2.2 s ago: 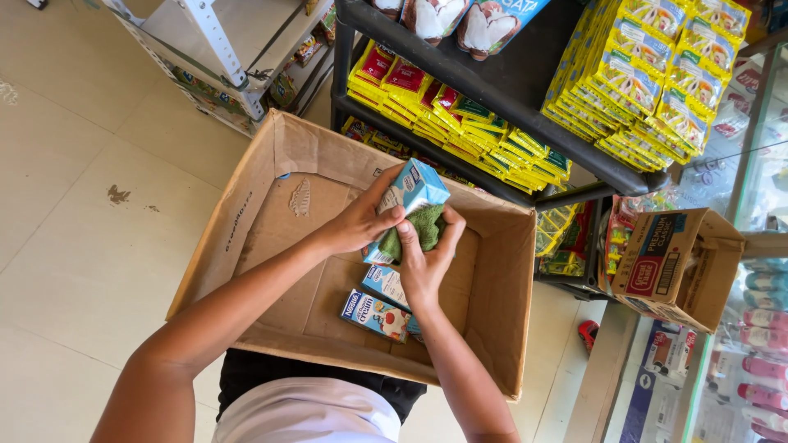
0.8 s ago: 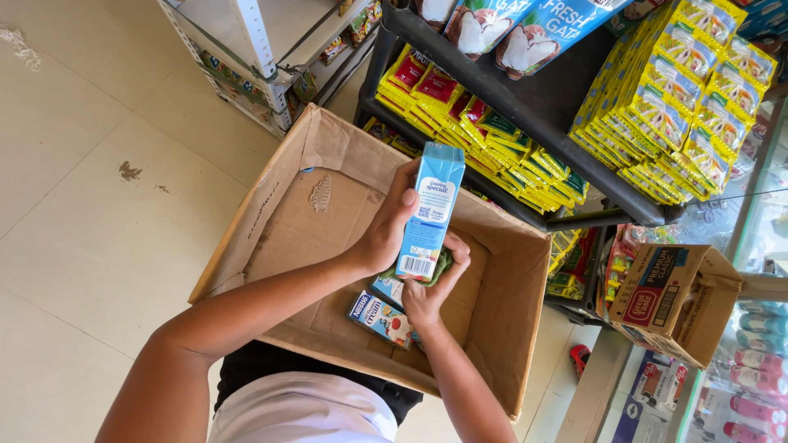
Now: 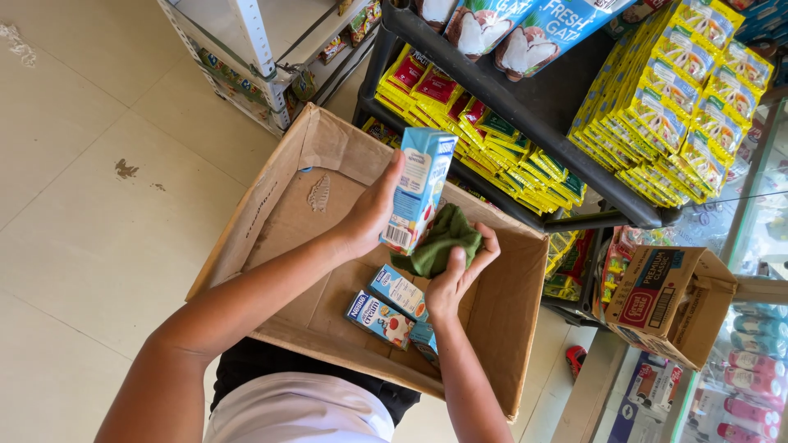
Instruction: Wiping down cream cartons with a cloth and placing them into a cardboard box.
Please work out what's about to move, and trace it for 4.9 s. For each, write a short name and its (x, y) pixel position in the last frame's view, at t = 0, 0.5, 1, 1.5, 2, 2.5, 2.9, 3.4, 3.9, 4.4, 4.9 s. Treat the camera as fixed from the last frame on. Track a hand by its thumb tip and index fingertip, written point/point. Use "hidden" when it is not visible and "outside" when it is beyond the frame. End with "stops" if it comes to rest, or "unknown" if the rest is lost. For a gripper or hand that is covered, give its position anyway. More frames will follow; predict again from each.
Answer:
light blue cream carton: (419, 191) (435, 214) (442, 222) (423, 193) (439, 226) (417, 231) (403, 218) (399, 224) (376, 203) (429, 237) (435, 216)
green cloth: (441, 242) (445, 244) (458, 241) (406, 266) (477, 236) (449, 224) (428, 240) (426, 229) (422, 233) (428, 259) (434, 252)
left hand: (397, 158)/(437, 157) (428, 191)/(448, 162) (435, 201)/(458, 179) (412, 172)/(426, 141) (445, 258)/(451, 198) (407, 249)/(433, 208) (390, 232)/(427, 206) (388, 240)/(429, 205) (389, 240)/(426, 215) (407, 248)/(447, 217) (409, 232)/(451, 173)
right hand: (461, 249)/(479, 231) (451, 250)/(454, 236) (466, 235)/(469, 223) (417, 252)/(416, 243) (516, 223)/(508, 222) (439, 222)/(448, 211) (421, 227)/(430, 224) (412, 231)/(423, 229) (405, 235)/(416, 230) (448, 219)/(443, 215) (476, 214)/(450, 210)

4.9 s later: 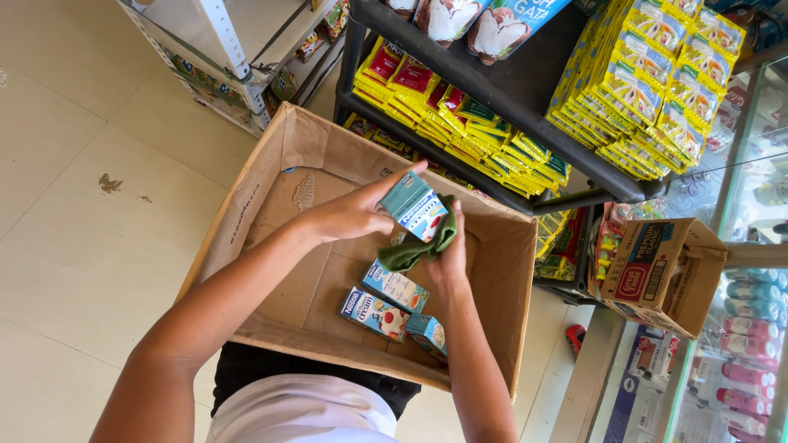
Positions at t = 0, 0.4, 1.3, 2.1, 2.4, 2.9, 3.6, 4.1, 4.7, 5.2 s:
light blue cream carton: (415, 207) (411, 212) (397, 221) (385, 207) (394, 207) (403, 213) (402, 183) (391, 231) (382, 216) (386, 229)
green cloth: (421, 244) (452, 205) (422, 214) (407, 220) (421, 221) (431, 229) (430, 235) (430, 211) (377, 237) (492, 191)
left hand: (390, 225)/(426, 163) (398, 233)/(416, 197) (387, 237)/(411, 203) (387, 230)/(407, 196) (383, 226)/(404, 192) (385, 233)/(413, 199) (382, 154)/(364, 149) (393, 165)/(413, 194) (374, 173)/(392, 206) (385, 166)/(409, 198)
right hand: (460, 202)/(434, 201) (450, 204)/(454, 201) (419, 212)/(419, 205) (403, 223)/(405, 213) (419, 214)/(421, 210) (440, 205)/(443, 206) (464, 210)/(456, 205) (444, 200)/(448, 186) (361, 240)/(367, 226) (539, 172)/(530, 163)

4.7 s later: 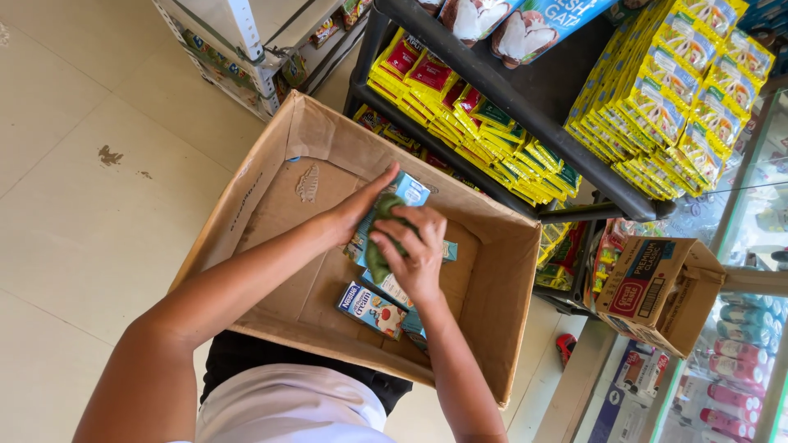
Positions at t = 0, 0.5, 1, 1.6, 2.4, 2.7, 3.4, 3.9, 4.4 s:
light blue cream carton: (392, 212) (395, 226) (395, 201) (391, 235) (377, 229) (364, 198) (362, 221) (359, 230) (359, 174)
green cloth: (387, 234) (513, 198) (384, 220) (436, 171) (430, 195) (381, 220) (390, 217) (391, 218) (362, 231)
left hand: (388, 167)/(402, 203) (401, 161)/(422, 196) (382, 161)/(408, 190) (412, 158)/(426, 202) (402, 169)/(414, 194) (378, 138)/(389, 161) (386, 156)/(399, 185) (396, 166)/(408, 180) (344, 110)/(391, 124)
right hand: (370, 235)/(377, 221) (565, 182)/(556, 172) (357, 230)/(372, 221) (420, 156)/(433, 150) (426, 184)/(436, 172) (369, 208)/(387, 186) (389, 206)/(400, 193) (386, 212)/(400, 198) (351, 229)/(372, 207)

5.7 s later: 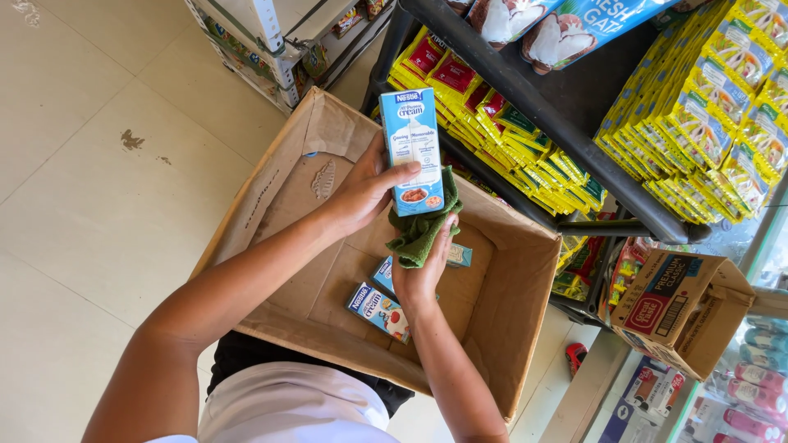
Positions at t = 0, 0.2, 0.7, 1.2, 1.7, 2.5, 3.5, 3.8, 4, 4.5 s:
light blue cream carton: (412, 151) (414, 152) (422, 161) (435, 181) (422, 184) (437, 205) (418, 211) (426, 213) (412, 201) (391, 169)
green cloth: (422, 229) (419, 230) (422, 241) (458, 230) (461, 213) (453, 231) (454, 213) (455, 220) (434, 222) (397, 233)
left hand: (419, 171)/(412, 136) (425, 176)/(412, 135) (435, 191)/(422, 143) (439, 215)/(433, 166) (428, 189)/(430, 164) (438, 240)/(441, 195) (397, 221)/(423, 199) (428, 220)/(433, 177) (422, 186)/(429, 158) (398, 150)/(405, 130)
right hand: (453, 221)/(455, 209) (452, 220)/(451, 205) (451, 220)/(431, 198) (475, 206)/(461, 195) (486, 197)/(478, 196) (482, 213)/(476, 205) (452, 200)/(469, 185) (477, 198)/(472, 177) (450, 206)/(460, 181) (393, 222)/(424, 195)

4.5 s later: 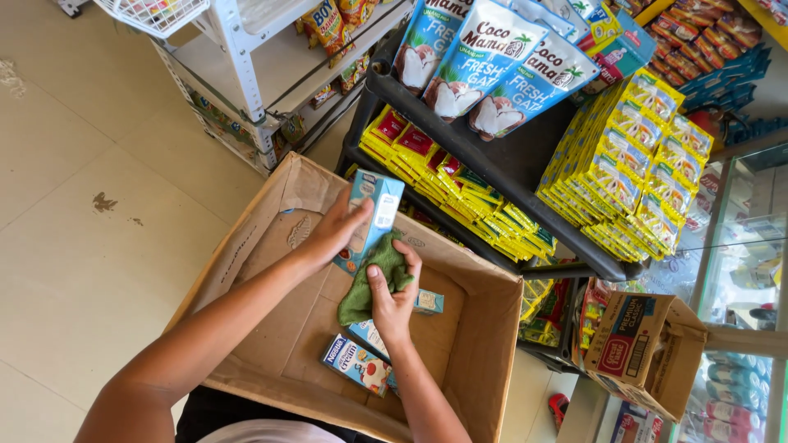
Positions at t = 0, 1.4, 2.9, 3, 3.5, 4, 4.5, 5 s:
light blue cream carton: (368, 219) (373, 233) (377, 271) (372, 258) (371, 251) (369, 236) (385, 261) (397, 258)
green cloth: (376, 277) (372, 277) (415, 269) (398, 273) (403, 266) (372, 281) (428, 280) (389, 291)
left hand: (373, 202)/(380, 185) (376, 210)/(391, 243) (390, 240)/(396, 268) (381, 229)/(393, 257) (365, 220)/(383, 237) (372, 201)/(379, 221) (385, 233)/(402, 225) (402, 242)/(405, 214)
right hand: (372, 267)/(399, 241) (365, 272)/(369, 270) (424, 256)/(436, 245) (407, 260)/(412, 252) (407, 257)/(409, 245) (382, 265)/(385, 255) (454, 239)/(427, 257) (407, 259)/(397, 246)

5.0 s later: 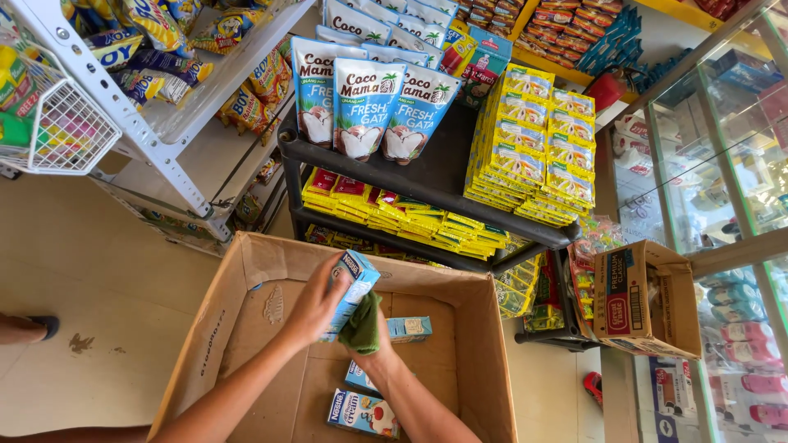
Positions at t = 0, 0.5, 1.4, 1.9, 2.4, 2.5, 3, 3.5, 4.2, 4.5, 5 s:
light blue cream carton: (350, 290) (335, 280) (341, 287) (342, 271) (324, 260) (334, 269) (330, 265) (349, 280) (306, 254) (346, 274) (347, 281)
green cloth: (362, 324) (345, 331) (343, 339) (388, 299) (364, 317) (375, 315) (360, 326) (380, 317) (359, 316) stops
left hand: (345, 274)/(346, 250) (342, 282)/(330, 247) (346, 289)/(336, 250) (368, 301)/(366, 274) (348, 283)/(344, 258) (358, 294)/(356, 272) (355, 288)/(351, 272) (373, 306)/(374, 289) (304, 256)/(288, 237) (343, 279)/(347, 258) (344, 275)/(355, 272)
right hand: (367, 289)/(356, 281) (354, 299)/(347, 292) (357, 308)/(346, 304) (365, 318)/(349, 307) (370, 285)/(366, 270) (378, 284)/(374, 269) (370, 299)/(362, 287) (373, 313)/(365, 306) (379, 294)/(373, 285) (364, 294)/(375, 283) (357, 299)/(363, 292)

